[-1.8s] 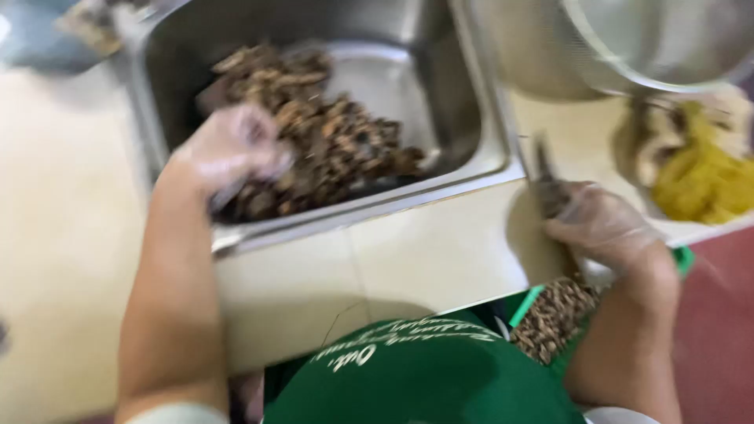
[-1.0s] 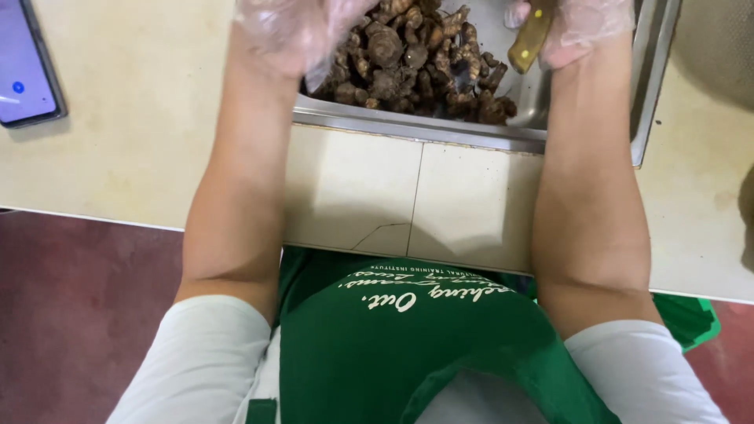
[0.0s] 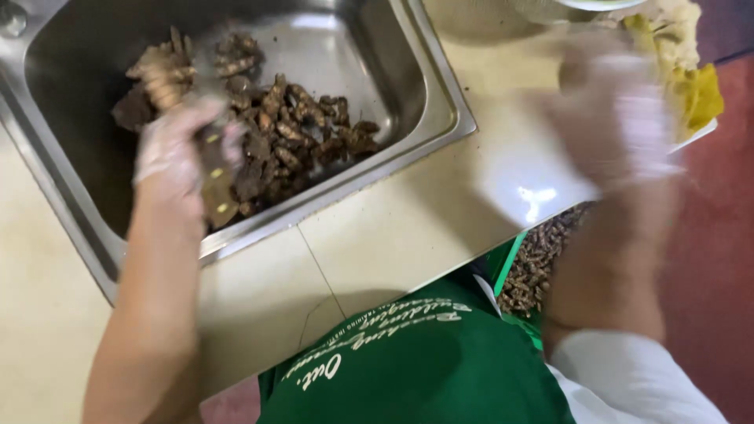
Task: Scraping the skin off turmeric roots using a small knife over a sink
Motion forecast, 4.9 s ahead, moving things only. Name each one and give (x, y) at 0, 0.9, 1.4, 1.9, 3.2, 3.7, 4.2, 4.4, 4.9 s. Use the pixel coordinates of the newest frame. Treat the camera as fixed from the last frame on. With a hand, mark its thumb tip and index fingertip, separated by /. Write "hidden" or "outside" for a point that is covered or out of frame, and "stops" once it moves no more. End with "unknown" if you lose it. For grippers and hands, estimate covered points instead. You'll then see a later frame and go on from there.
small knife with wooden handle: (210, 139) (113, 148) (189, 130) (208, 130) (222, 41) (193, 94) (216, 60) (207, 121) (198, 92)
long turmeric root: (165, 85) hidden hidden hidden (182, 63) (170, 67) (179, 80) (169, 61) (193, 59)
yellow cloth: (686, 88) (166, 316) (439, 180) (594, 132) (517, 137) stops
left hand: (227, 103)/(215, 101) (95, 121)/(95, 140) (167, 89)/(168, 104) (174, 68)/(179, 81) (166, 57)/(176, 56) (56, 65)/(184, 48) (65, 72)/(198, 49) (56, 72)/(195, 49) (158, 65)/(192, 50)
right hand: (544, 106)/(586, 67) (131, 406)/(128, 390) (446, 205)/(430, 193) (562, 69)/(552, 87) (223, 58)/(211, 28) (236, 110)/(184, 69) (256, 76)/(208, 45) (238, 124)/(182, 88) (208, 106)/(208, 29)

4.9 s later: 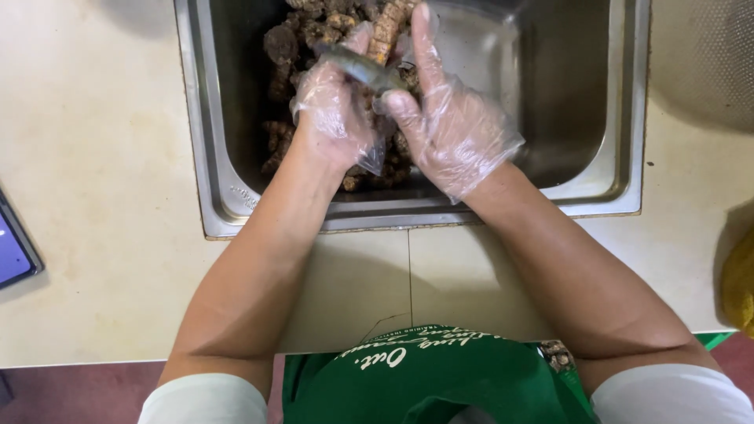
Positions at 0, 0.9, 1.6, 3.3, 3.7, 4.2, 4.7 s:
small knife with wooden handle: (383, 78) (398, 57) (423, 46) (383, 99) (379, 79) (446, 55) (421, 60)
long turmeric root: (384, 35) (373, 49) (377, 57) (366, 56) (379, 65) (395, 66) (389, 66)
left hand: (352, 32)/(383, 23) (358, 22)/(381, 33) (361, 25)/(387, 29) (361, 28)/(386, 43) (368, 35)/(394, 63) (387, 38)/(392, 60) (381, 36)/(392, 75)
right hand: (388, 98)/(426, 15) (410, 83)/(418, 48) (425, 70)/(425, 20) (410, 114)/(372, 68) (397, 93)/(392, 44) (438, 55)/(432, 23) (425, 68)/(420, 23)

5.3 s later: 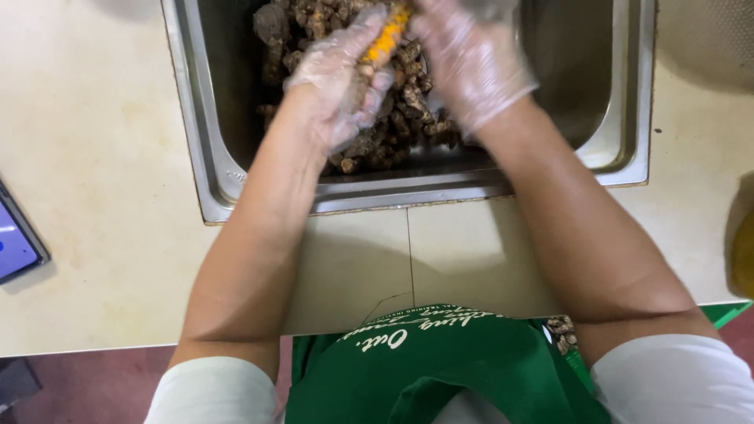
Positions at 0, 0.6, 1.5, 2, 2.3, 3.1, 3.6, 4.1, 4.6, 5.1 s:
small knife with wooden handle: (419, 18) (416, 12) (411, 16) (367, 45) (360, 46) (352, 56) (350, 58) (351, 59) (355, 50) (356, 31)
long turmeric root: (384, 41) (383, 43) (383, 40) (373, 30) (375, 30) (366, 32) (366, 35) (374, 3) (374, 9) (373, 9)
left hand: (378, 16)/(384, 38) (381, 16)/(385, 43) (380, 8)/(379, 47) (362, 11)/(366, 40) (355, 12)/(370, 39) (347, 4)/(368, 26) (361, 12)/(369, 34) outside/(387, 2) stops
right hand: (423, 32)/(412, 5) (418, 30)/outside (418, 22)/outside (393, 64)/(370, 14) (398, 67)/(369, 16) (376, 78)/(357, 33) (373, 87)/(357, 38) (375, 72)/(357, 19) (368, 73)/(351, 11) (369, 69)/(355, 6)

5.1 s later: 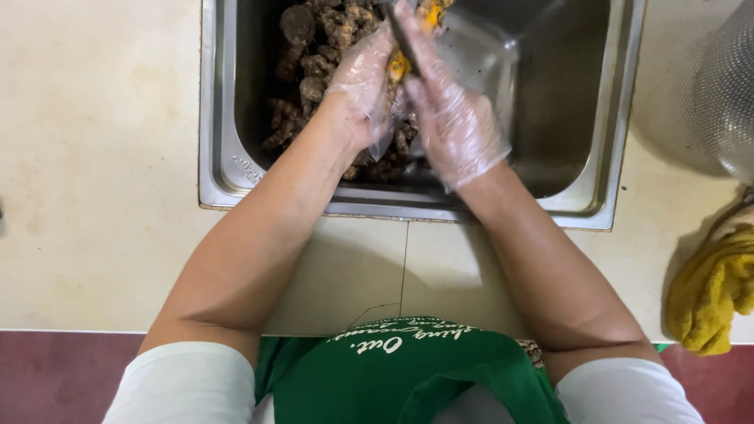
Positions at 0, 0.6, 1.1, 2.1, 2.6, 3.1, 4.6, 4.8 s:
small knife with wooden handle: (406, 53) (384, 72) (445, 34) (437, 43) (420, 63) (430, 56) (442, 42) (458, 36)
long turmeric root: (417, 38) (408, 32) (411, 49) (408, 55) (402, 63) (407, 58) (422, 65) (427, 66)
left hand: (405, 16)/(432, 37) (392, 11)/(427, 26) (411, 9)/(422, 47) (407, 21)/(423, 43) (410, 22)/(425, 45) (402, 28)/(420, 54) (423, 33)/(432, 53) (426, 34)/(435, 55)
right hand: (408, 88)/(412, 31) (400, 100)/(398, 47) (453, 65)/(453, 10) (442, 72)/(441, 21) (425, 83)/(426, 29) (427, 72)/(460, 10) (444, 60)/(473, 16) (454, 54)/(475, 12)

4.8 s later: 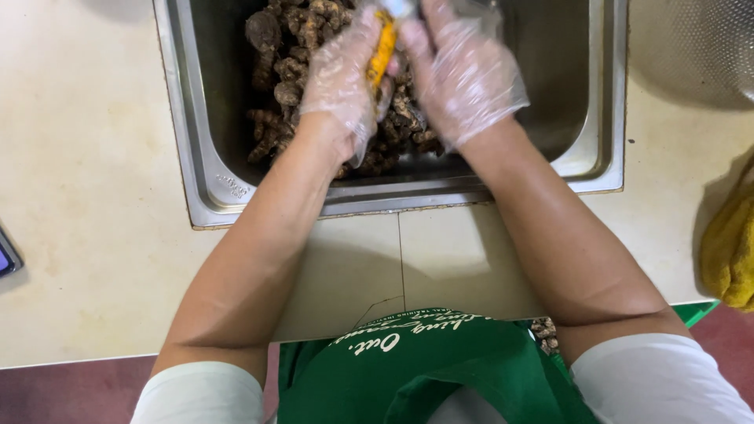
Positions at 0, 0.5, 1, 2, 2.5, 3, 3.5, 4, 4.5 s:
small knife with wooden handle: (406, 12) (398, 20) (397, 19) (426, 19) (445, 69) (446, 68) (448, 68) (441, 60) (448, 72)
left hand: (374, 17)/(390, 36) (378, 21)/(394, 19) (378, 22)/(389, 7) (368, 10)/(387, 22) (374, 12)/(389, 28) (371, 9)/(389, 33) (374, 14)/(391, 27) (374, 14)/(392, 25) (377, 15)/(401, 32)
right hand: (404, 32)/outside (398, 40)/outside (399, 35)/outside (422, 21)/(415, 19) (427, 13)/(417, 50) (427, 22)/(423, 54) (438, 15)/(430, 68) (430, 14)/(423, 47) (445, 3)/(433, 78)

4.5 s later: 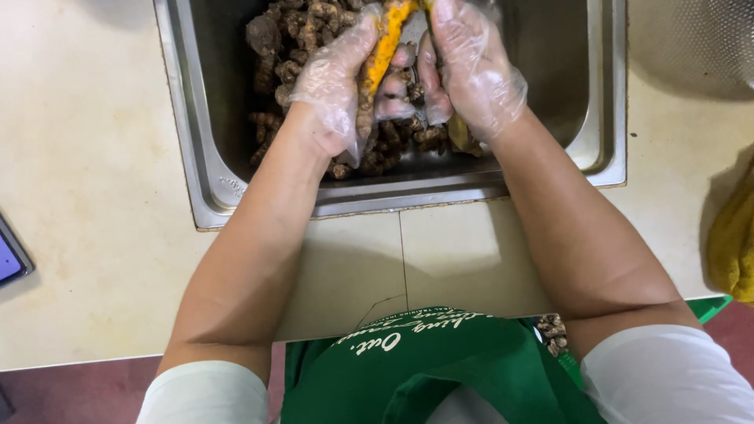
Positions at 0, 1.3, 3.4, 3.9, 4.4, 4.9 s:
small knife with wooden handle: (443, 71) (432, 67) (349, 74) (346, 57) (337, 92) (321, 105)
long turmeric root: (381, 57) (344, 40) (325, 48) (329, 46) (327, 41) (330, 34)
left hand: (371, 16)/(396, 32) outside/(365, 6) outside/(336, 2) outside outside outside
right hand: (437, 1)/(429, 77) (424, 6)/(427, 91) (362, 91)/(370, 54) (437, 47)/(375, 29) (349, 104)/(358, 88) (336, 112)/(337, 94)

